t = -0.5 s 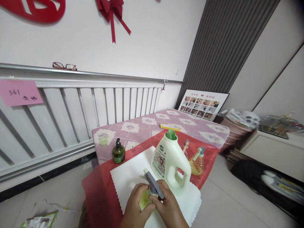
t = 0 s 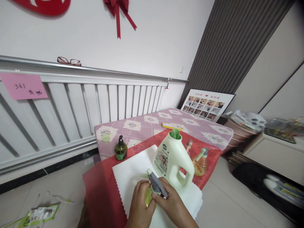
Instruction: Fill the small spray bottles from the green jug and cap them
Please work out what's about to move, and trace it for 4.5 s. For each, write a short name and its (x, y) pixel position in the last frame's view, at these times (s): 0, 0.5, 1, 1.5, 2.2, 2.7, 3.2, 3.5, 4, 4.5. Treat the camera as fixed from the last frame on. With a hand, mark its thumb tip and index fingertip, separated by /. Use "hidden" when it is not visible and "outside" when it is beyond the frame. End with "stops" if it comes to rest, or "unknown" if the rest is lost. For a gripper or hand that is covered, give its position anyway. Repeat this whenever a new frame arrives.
left hand: (150, 196)/(152, 186) (149, 195)/(147, 182) (152, 192)/(153, 184) (151, 192)/(149, 181) (152, 191)/(147, 181) (152, 191)/(148, 182) (151, 191)/(147, 180) (151, 190)/(147, 180) (151, 190)/(147, 180) (152, 190)/(150, 180)
right hand: (154, 194)/(151, 190) (153, 193)/(152, 188) (152, 192)/(154, 189) (153, 192)/(149, 183) (151, 193)/(152, 188) (162, 184)/(156, 170) (157, 191)/(152, 186) (156, 189)/(152, 184) (154, 188)/(154, 186) (154, 166)/(154, 167)

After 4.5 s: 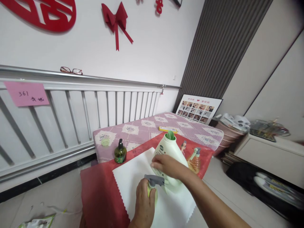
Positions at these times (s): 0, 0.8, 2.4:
right hand: (153, 165)/(152, 166) (153, 189)/(146, 179) (148, 189)/(154, 185)

